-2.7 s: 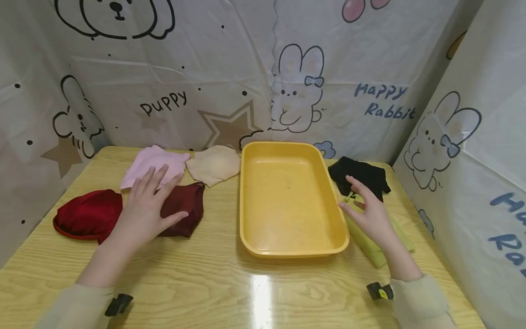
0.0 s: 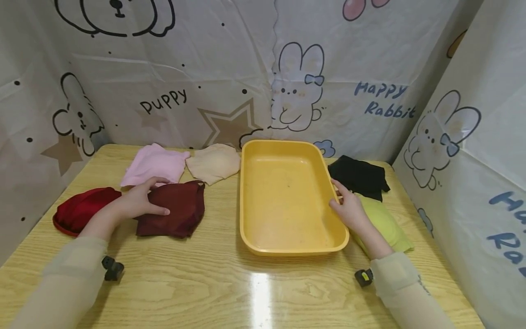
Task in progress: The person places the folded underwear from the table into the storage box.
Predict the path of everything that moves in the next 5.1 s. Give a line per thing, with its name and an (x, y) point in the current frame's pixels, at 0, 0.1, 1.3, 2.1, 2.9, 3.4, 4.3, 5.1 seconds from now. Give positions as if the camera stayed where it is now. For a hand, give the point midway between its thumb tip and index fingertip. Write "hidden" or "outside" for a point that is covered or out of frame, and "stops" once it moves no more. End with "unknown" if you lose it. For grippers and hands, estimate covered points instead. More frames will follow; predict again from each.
maroon folded bra: (172, 208) (172, 207) (177, 201) (187, 191) (216, 178) (239, 178) (277, 199) (288, 217)
left hand: (173, 196) (172, 194) (176, 185) (180, 174) (205, 159) (228, 159) (270, 180) (287, 200)

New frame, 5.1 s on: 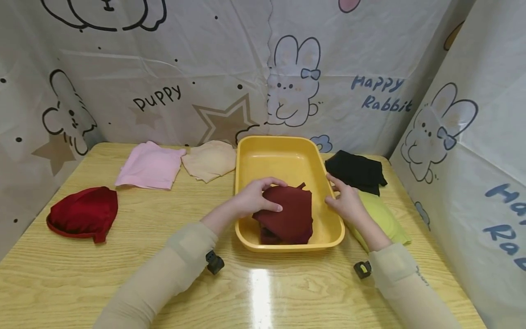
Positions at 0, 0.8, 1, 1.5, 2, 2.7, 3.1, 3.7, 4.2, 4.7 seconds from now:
left hand: (284, 197) (282, 205) (282, 207) (282, 206) (277, 194) (266, 178) (255, 169) (227, 158) (198, 156) (164, 156)

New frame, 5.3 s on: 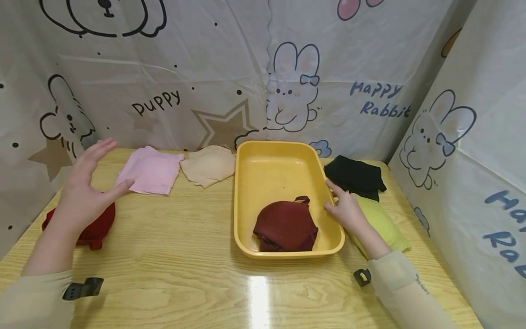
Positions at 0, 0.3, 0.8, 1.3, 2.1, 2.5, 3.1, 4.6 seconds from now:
left hand: (128, 163) (112, 162) (99, 167) (98, 180) (88, 197) (87, 200) (88, 203) (95, 194)

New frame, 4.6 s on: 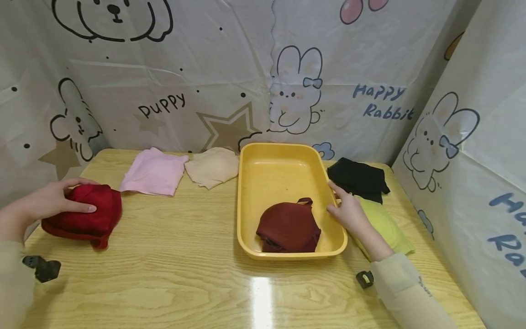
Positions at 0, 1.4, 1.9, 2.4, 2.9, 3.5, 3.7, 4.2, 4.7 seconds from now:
bright red folded bra: (84, 213) (114, 177) (127, 164) (144, 154) (162, 144) (180, 141) (188, 142) (206, 139) (223, 139)
left hand: (102, 194) (127, 163) (135, 150) (150, 141) (164, 133) (178, 130) (186, 131) (202, 130) (219, 130)

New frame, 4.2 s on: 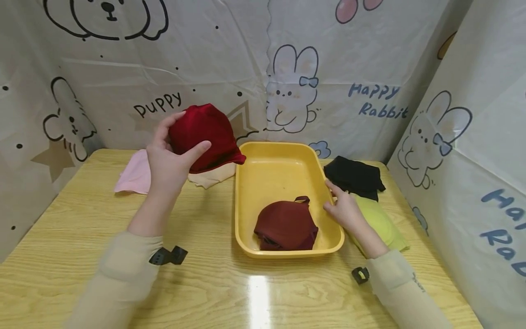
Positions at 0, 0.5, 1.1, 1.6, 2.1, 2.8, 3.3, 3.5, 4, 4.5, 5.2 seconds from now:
bright red folded bra: (203, 138) (220, 138) (239, 144) (252, 151) (267, 160) (270, 166) (270, 168) (270, 169) (272, 175) stops
left hand: (199, 129) (215, 129) (234, 135) (247, 140) (264, 147) (268, 153) (270, 156) (270, 157) (274, 163) (273, 164) (274, 168)

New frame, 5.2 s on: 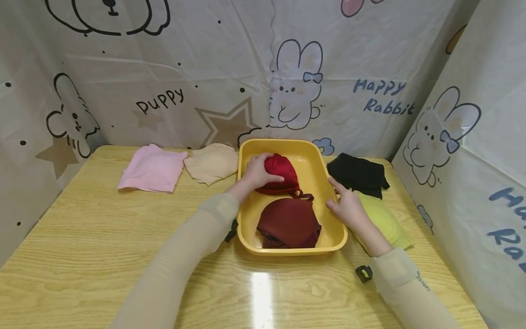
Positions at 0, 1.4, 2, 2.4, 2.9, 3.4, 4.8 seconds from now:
left hand: (277, 166) (271, 160) (261, 157) (248, 155) (228, 152) (214, 151) (209, 149)

